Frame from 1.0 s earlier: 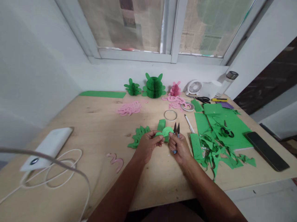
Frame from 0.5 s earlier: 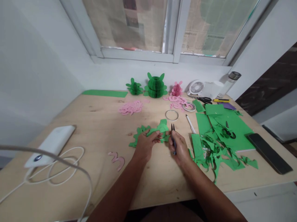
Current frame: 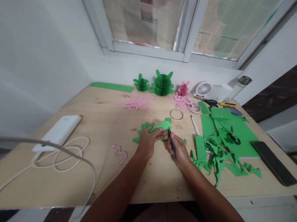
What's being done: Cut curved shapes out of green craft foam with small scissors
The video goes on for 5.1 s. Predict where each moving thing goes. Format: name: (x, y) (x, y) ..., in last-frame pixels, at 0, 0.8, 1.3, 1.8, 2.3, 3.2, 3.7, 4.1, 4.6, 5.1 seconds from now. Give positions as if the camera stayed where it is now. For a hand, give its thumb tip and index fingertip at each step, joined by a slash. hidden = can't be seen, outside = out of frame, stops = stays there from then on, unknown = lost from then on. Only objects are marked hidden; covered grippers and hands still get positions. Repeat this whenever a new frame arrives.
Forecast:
left hand: (164, 129)/(161, 128) (166, 130)/(162, 130) (165, 130)/(163, 130) (165, 130)/(163, 130) (165, 129)/(162, 129) (169, 131)/(167, 133) (168, 132)/(166, 136) stops

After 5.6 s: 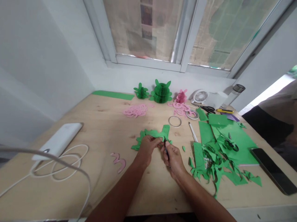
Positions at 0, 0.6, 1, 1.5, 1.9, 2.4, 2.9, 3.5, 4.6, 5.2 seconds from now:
left hand: (164, 138)/(163, 140) (163, 137)/(161, 140) (162, 138)/(161, 140) (161, 139)/(159, 141) stops

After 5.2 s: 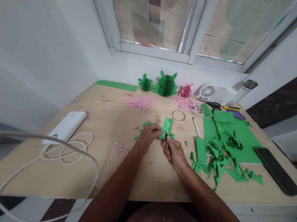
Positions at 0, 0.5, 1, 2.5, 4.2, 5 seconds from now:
small black scissors: (167, 142) (167, 142) (167, 142) (167, 143) (180, 135) (186, 134)
curved green foam piece: (166, 129) (166, 130) (166, 130) (167, 131) (171, 134) (175, 135)
left hand: (164, 132)/(162, 134) (163, 133)/(161, 136) (164, 133)/(161, 136) (163, 133)/(162, 136) (168, 138)/(167, 134) (170, 139)/(169, 138)
right hand: (167, 136)/(164, 146) (166, 136)/(164, 147) (167, 136)/(164, 146) (166, 137)/(164, 147) (173, 134)/(174, 140) (178, 132)/(182, 140)

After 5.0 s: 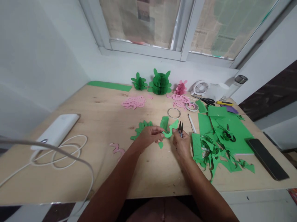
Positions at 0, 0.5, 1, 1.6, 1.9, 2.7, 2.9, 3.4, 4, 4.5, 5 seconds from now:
small black scissors: (181, 129) (178, 130) (184, 130) (183, 130) (176, 128) (177, 130) (177, 131) (176, 129) (163, 138) stops
curved green foam piece: (170, 132) (167, 125) (171, 126) (171, 127) (164, 121) (166, 125) (166, 126) (164, 130) (159, 124) stops
left hand: (165, 136)/(165, 135) (163, 131)/(161, 131) (161, 130)/(164, 129) (162, 130)/(164, 129) (160, 126)/(156, 127) (171, 136)/(168, 137) (168, 133)/(166, 133) (163, 129)/(160, 130) (158, 126)/(155, 126) stops
right hand: (173, 128)/(177, 136) (171, 130)/(171, 133) (178, 130)/(175, 134) (177, 128)/(175, 132) (174, 130)/(170, 132) (170, 132)/(171, 134) (170, 132)/(170, 135) (172, 129)/(169, 133) (164, 133)/(158, 142) (165, 132)/(160, 140) (166, 131)/(162, 140)

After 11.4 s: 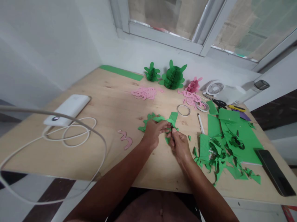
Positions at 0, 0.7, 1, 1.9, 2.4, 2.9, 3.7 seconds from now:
small black scissors: (172, 132) (171, 132) (171, 132) (171, 133) (179, 135) (187, 128) (195, 128)
curved green foam piece: (166, 121) (165, 121) (165, 121) (165, 121) (165, 120) (173, 123) (179, 120)
left hand: (169, 123)/(167, 123) (169, 122)/(167, 124) (169, 122)/(168, 124) (168, 121)/(167, 122) (165, 118)/(163, 118) (178, 127)/(174, 129) (174, 124)/(168, 122)
right hand: (173, 128)/(169, 137) (172, 128)/(168, 137) (172, 129)/(168, 138) (172, 130)/(168, 139) (172, 132)/(174, 135) (178, 130)/(180, 134) (190, 126)/(186, 127)

